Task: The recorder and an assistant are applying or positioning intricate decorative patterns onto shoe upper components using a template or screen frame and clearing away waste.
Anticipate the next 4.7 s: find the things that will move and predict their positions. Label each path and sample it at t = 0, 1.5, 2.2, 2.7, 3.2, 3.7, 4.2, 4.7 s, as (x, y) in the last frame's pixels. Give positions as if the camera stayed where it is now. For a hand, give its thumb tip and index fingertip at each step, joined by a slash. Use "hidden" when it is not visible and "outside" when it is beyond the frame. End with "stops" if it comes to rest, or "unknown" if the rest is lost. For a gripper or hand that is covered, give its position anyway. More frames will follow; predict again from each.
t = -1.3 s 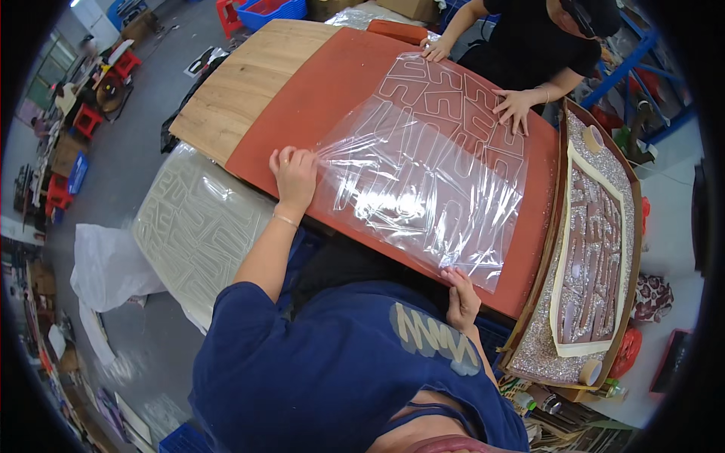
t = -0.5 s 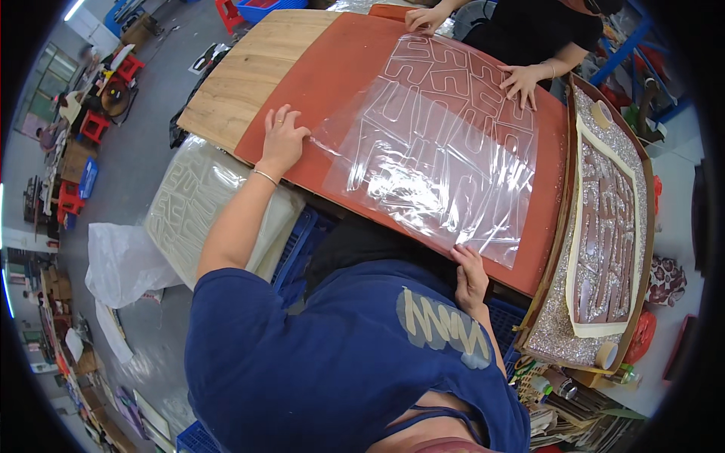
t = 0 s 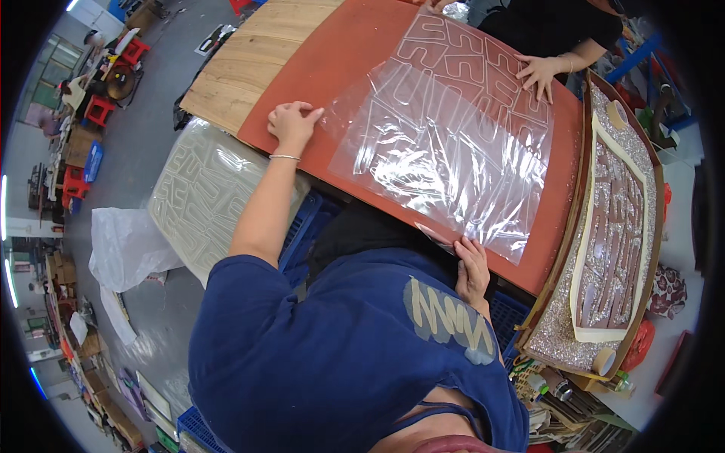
clear plastic film: (436, 161) (435, 138) (423, 155) (381, 143) (354, 124) (274, 138) (101, 138) outside
left hand: (322, 111)/(308, 107) (393, 213)/(422, 202) (274, 198)/(292, 172) (208, 142)/(215, 120) (176, 95)/(188, 87) (122, 138)/(116, 136) (25, 250)/(22, 234) unknown
right hand: (463, 258)/(458, 248) (501, 190)/(506, 171) (490, 227)/(499, 208) (500, 237)/(506, 217) (424, 244)/(441, 222) (274, 292)/(275, 248) (240, 44)/(237, 33) (605, 29)/(603, 29)

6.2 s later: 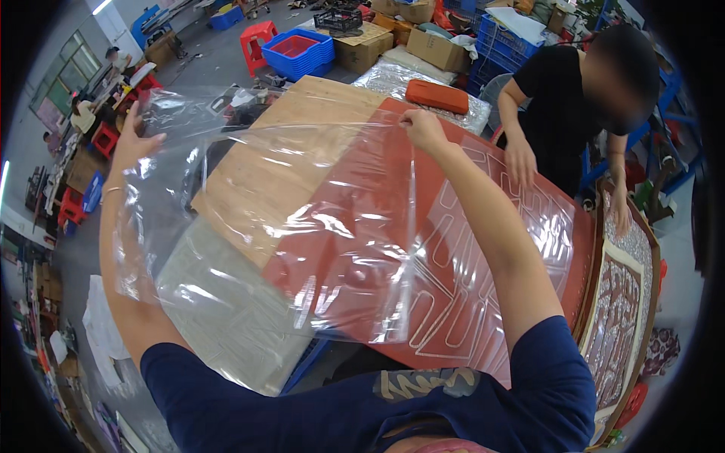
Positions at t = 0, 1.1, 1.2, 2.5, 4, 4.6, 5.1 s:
clear plastic film: (272, 215) (300, 164) (300, 173) (340, 161) stops
template with cream tape border: (617, 323) (617, 323) (617, 323) (617, 323) (534, 256) (484, 249) (476, 268)
left hand: (159, 136)/(138, 102) (216, 175)/(198, 157) (215, 176)/(199, 158) (297, 261)/(280, 245) (400, 251)/(423, 267) (432, 280)/(446, 251) (379, 272)/(379, 268)
right hand: (402, 124)/(401, 123) (384, 88)/(370, 91) (388, 108)/(376, 110) (441, 131)/(441, 126) (576, 370)/(568, 350) (550, 359)/(548, 343) (540, 376)/(540, 362)

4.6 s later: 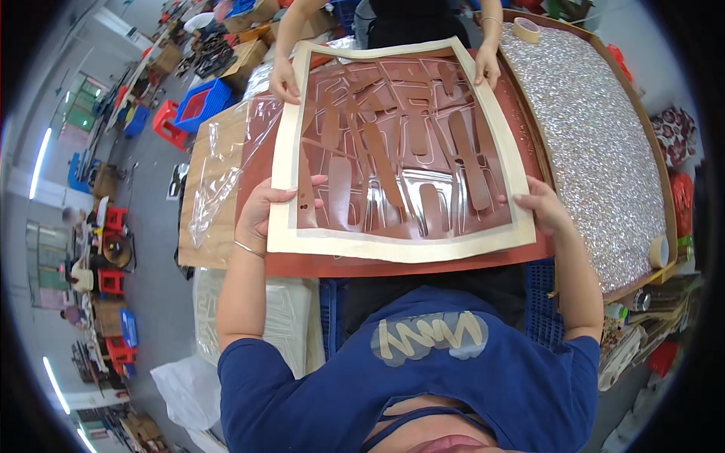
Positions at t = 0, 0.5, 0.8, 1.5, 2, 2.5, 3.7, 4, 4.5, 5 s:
template with cream tape border: (397, 147) (412, 166) (416, 175) (416, 177) (417, 176) (419, 179) (418, 180) (414, 177) (398, 180) (397, 178)
left hand: (296, 194)/(310, 168) (295, 220)/(298, 218) (277, 215)/(284, 211) (302, 223)/(303, 224) (305, 227)/(304, 227) (306, 227)/(306, 228) (309, 230)/(307, 229) (312, 229)/(310, 228) stops
right hand: (517, 196)/(506, 183) (523, 220)/(517, 207) (524, 232)/(518, 217) (516, 230)/(512, 223) (516, 228)/(516, 219) (514, 230)/(517, 219) (513, 234)/(516, 223) (518, 239)/(537, 226) (480, 231)/(481, 201) (355, 262)/(352, 212)

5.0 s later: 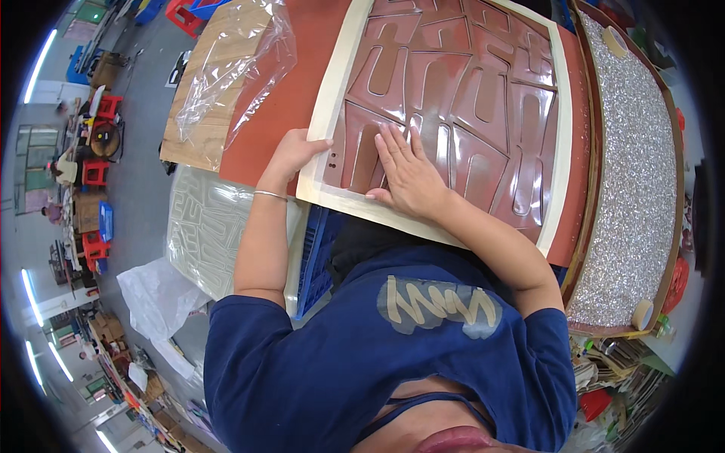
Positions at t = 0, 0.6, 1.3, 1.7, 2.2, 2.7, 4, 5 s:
left hand: (330, 143)/(328, 142) (304, 144)/(299, 156) (315, 167)/(311, 173) (311, 167)/(307, 173) (372, 175)/(336, 134) (368, 169)/(341, 132) (454, 130)/(435, 86) unknown

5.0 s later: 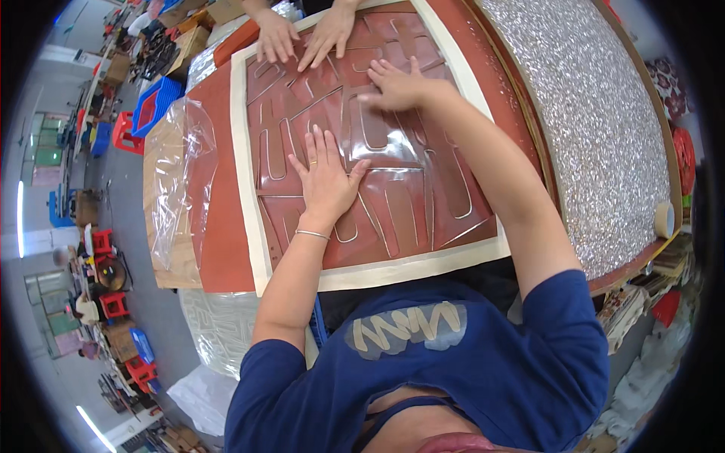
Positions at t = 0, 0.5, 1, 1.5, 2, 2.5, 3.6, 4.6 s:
clear sheet with outline patterns: (365, 145) (365, 145) (365, 145) (365, 145) (365, 145) (365, 145) (344, 109) (610, 89)
template with cream tape border: (367, 147) (367, 147) (367, 147) (367, 147) (367, 147) (367, 147) (344, 109) (611, 93)
right hand: (362, 96)/(372, 60) (306, 40)/(301, 51) (291, 90)/(286, 92) (402, 88)/(417, 45) (357, 272)/(334, 224) (428, 95)/(445, 62) (393, 299)/(378, 261) (667, 204)/(659, 202)

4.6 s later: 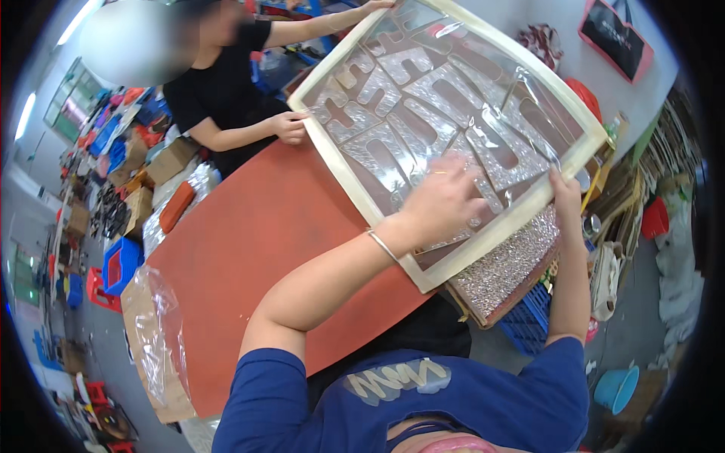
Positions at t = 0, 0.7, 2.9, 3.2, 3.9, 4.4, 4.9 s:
clear sheet with outline patterns: (442, 130) (433, 157) stops
template with cream tape border: (444, 133) (433, 160) stops
roll of masking tape: hidden (572, 176) (471, 101) (431, 114) (467, 101) (531, 142) (517, 152)
left hand: (483, 203)/(477, 170) (454, 217)/(433, 175) unknown
right hand: (553, 170)/(547, 175) (562, 175)/(577, 173) (459, 111)/(463, 96) (433, 126)/(432, 109) (459, 105)/(467, 92) (519, 150)/(529, 133) (512, 152)/(517, 139)

